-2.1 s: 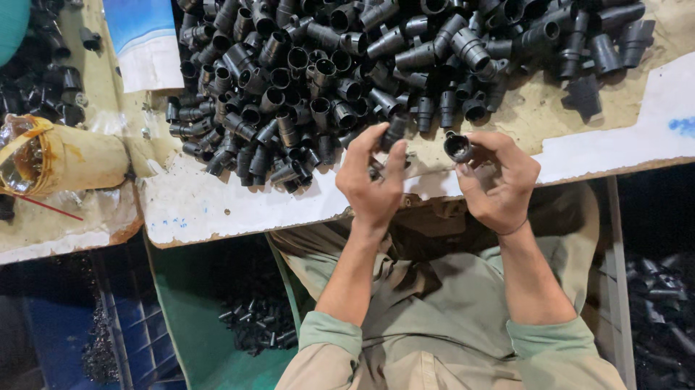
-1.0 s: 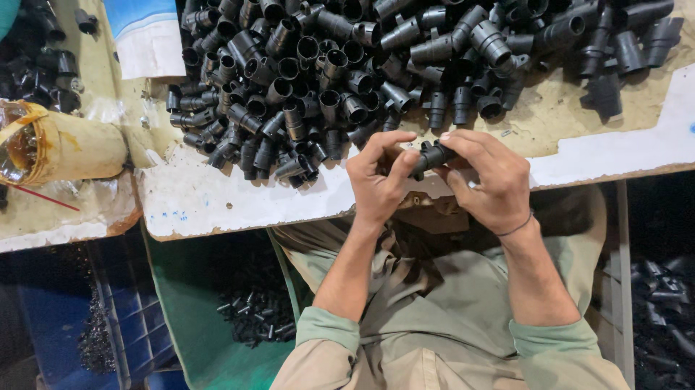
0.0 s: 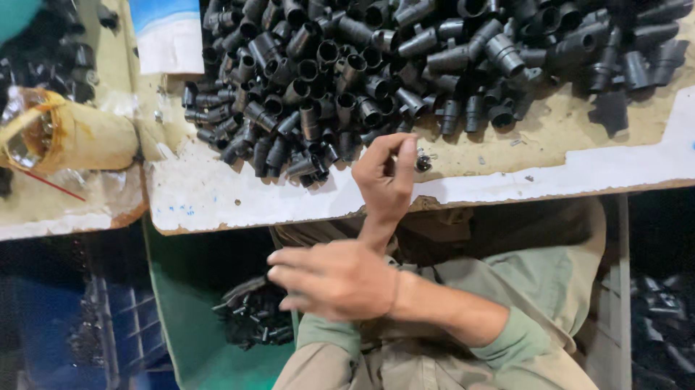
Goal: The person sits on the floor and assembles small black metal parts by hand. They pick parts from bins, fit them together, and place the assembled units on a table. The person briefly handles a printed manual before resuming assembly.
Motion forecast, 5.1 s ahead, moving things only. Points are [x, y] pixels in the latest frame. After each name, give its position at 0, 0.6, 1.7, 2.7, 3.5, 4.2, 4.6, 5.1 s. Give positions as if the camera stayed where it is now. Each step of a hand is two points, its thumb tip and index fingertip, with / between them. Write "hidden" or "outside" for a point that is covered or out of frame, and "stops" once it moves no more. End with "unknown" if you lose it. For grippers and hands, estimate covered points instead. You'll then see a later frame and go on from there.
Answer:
narrow black tube insert: [450, 117] [450, 117] [452, 134] [414, 134] [409, 124] [400, 125] [389, 127] [412, 134]
black cylindrical socket: [501, 116] [501, 116] [528, 139] [490, 176] hidden hidden hidden hidden
narrow black tube insert: hidden hidden hidden hidden hidden [461, 119] [458, 126] [448, 141]
left hand: [410, 141]/[411, 135] [464, 153]/[465, 123] [448, 150]/[448, 119] [408, 145]/[405, 119] [403, 144]/[393, 116] [396, 144]/[388, 110] [384, 145]/[377, 109] [400, 152]/[387, 108]
right hand: [287, 309]/[272, 272] [488, 135]/[515, 107] [530, 150]/[535, 125] [465, 164]/[480, 163] [365, 227]/[377, 198] [486, 132]/[502, 107] [498, 135]/[493, 123] [547, 148]/[528, 130]

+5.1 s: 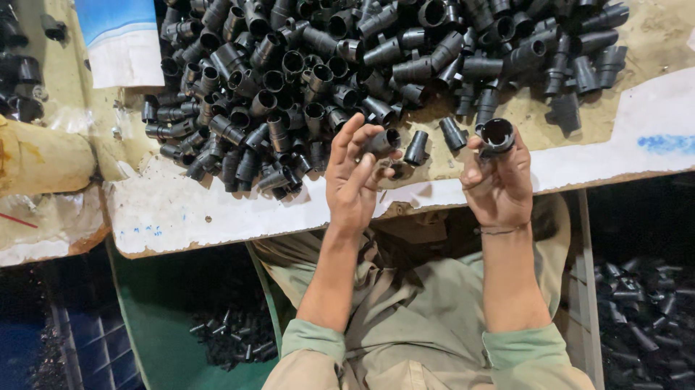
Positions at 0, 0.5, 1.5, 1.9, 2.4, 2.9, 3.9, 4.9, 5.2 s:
narrow black tube insert: [382, 142] [378, 145] [459, 161] [452, 160] [453, 155] [616, 254] hidden hidden hidden
narrow black tube insert: [417, 147] [417, 147] [417, 147] [417, 147] [417, 147] [417, 147] [410, 152] [417, 175] [428, 180]
black cylindrical socket: [453, 134] [453, 134] [453, 134] [453, 134] [453, 134] [453, 134] [447, 138] [433, 171] [442, 178]
wide black cylindrical socket: [495, 136] [492, 138] [470, 152] [465, 154] [460, 147] [627, 264] hidden hidden hidden
left hand: [372, 160]/[356, 117] [368, 159]/[374, 131] [472, 173]/[473, 133] [474, 172]/[472, 133] [465, 174]/[460, 127] [566, 260]/[572, 193] [418, 168]/[406, 143] [440, 183]/[419, 160] [446, 200]/[409, 148]
right hand: [511, 150]/[492, 134] [496, 162]/[487, 133] [463, 167]/[461, 131] [450, 171]/[451, 147] [443, 172]/[469, 126] [436, 172]/[441, 151] [440, 149]/[457, 131] [429, 173]/[439, 161] [421, 176]/[439, 165]

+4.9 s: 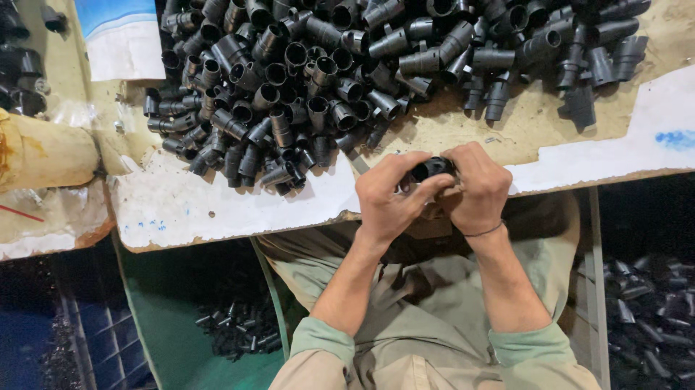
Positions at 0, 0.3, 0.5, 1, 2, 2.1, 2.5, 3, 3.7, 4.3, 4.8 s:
narrow black tube insert: [424, 170] [435, 176] [432, 173] [437, 172] [441, 158] [467, 153] [474, 154] [411, 228] hidden hidden hidden
black cylindrical socket: [441, 167] [450, 174] [449, 172] [451, 176] [448, 171] [470, 166] [473, 166] [427, 228] hidden hidden hidden
black stepped tube fitting: [496, 101] [496, 101] [496, 101] [496, 101] [496, 101] [496, 101] [496, 101] [496, 101] [496, 101] [443, 154] [447, 156]
left hand: [448, 179]/[425, 155] [454, 197]/[416, 143] [441, 184]/[415, 144] [421, 184]/[406, 142] [445, 191]/[429, 142] [440, 186]/[415, 136] [416, 167]/[401, 135] [414, 161]/[405, 135] [406, 162]/[405, 151] [428, 175]/[418, 145] [420, 176]/[423, 150]
right hand: [436, 168]/[447, 157] [428, 171]/[447, 160] [434, 172]/[448, 161] [427, 171]/[447, 164] [438, 174]/[458, 144] [445, 168]/[476, 139] [451, 171]/[483, 149] [416, 225]/[415, 194] [462, 110]/[504, 80] [441, 168]/[460, 135] [452, 165]/[463, 137]

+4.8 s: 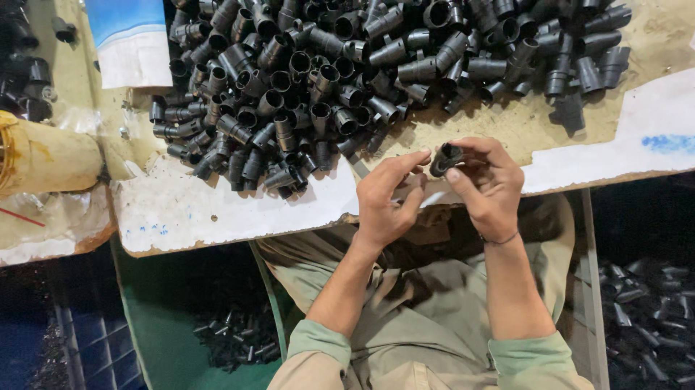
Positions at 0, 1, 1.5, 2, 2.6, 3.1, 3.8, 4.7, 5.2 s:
black cylindrical socket: hidden hidden [452, 115] [456, 140] [436, 145] [459, 139] [422, 155] [424, 158] [460, 143]
narrow black tube insert: hidden hidden hidden hidden [416, 164] [424, 169] [396, 163] [389, 171] [385, 161]
left hand: [421, 179]/[423, 152] [404, 160]/[398, 132] [422, 156]/[399, 124] [388, 132]/[390, 112] [400, 140]/[404, 125] [434, 184]/[435, 151] [408, 159]/[405, 137] [422, 167]/[402, 126] [371, 155]/[380, 137]
right hand: [451, 167]/[461, 141] [399, 103]/[423, 81] [449, 134]/[469, 108] [445, 148]/[465, 130] [426, 156]/[442, 132] [447, 153]/[469, 126] [432, 165]/[425, 140] [427, 168]/[434, 140] [447, 156]/[462, 138]

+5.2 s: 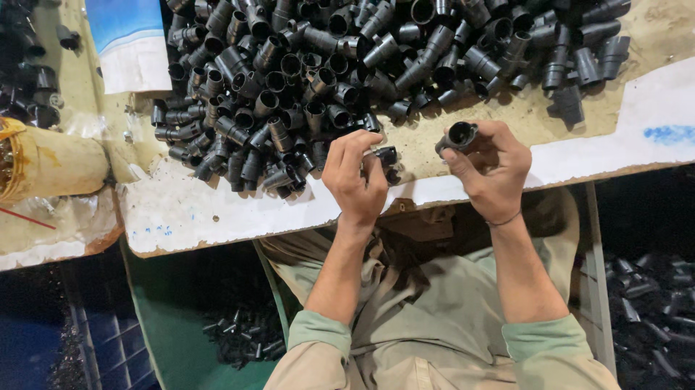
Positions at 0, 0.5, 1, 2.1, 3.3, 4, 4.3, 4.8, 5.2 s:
black cylindrical socket: [457, 138] [456, 138] [433, 145] [428, 150] [442, 151] [455, 154] [447, 139] hidden hidden
narrow black tube insert: [383, 158] [397, 161] [372, 144] hidden [233, 209] stops
narrow black tube insert: [348, 143] [348, 143] [348, 143] [348, 143] [433, 152] [446, 154] [437, 134] hidden hidden
left hand: [367, 152]/[376, 134] [410, 157]/[409, 135] [350, 134]/[379, 124] [254, 300]/[246, 160] [440, 165]/[436, 131] [449, 171]/[444, 131] [441, 151]/[419, 114] [459, 171]/[437, 126] [434, 131]/[432, 119]
right hand: [444, 151]/[459, 133] [441, 152]/[460, 132] [426, 159]/[445, 137] [425, 160]/[438, 139] [430, 160]/[444, 136] [435, 160]/[446, 139] [441, 148]/[448, 129] [438, 139]/[451, 125] [450, 135]/[461, 127]

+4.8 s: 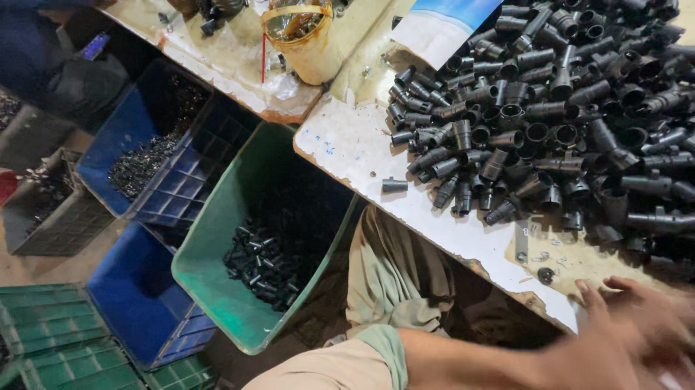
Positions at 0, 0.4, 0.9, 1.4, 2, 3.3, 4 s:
left hand: [679, 351]/[680, 298] [632, 289]/[635, 278] [598, 289]/[591, 279] [595, 289]/[594, 281] [587, 295]/[591, 285] outside [689, 330]/outside
right hand: [589, 288]/[613, 288] [603, 294]/[621, 298] [604, 289]/[617, 292] [604, 288]/[617, 289] [601, 291]/[615, 289] [633, 274]/[639, 266] [656, 273]/[663, 266]

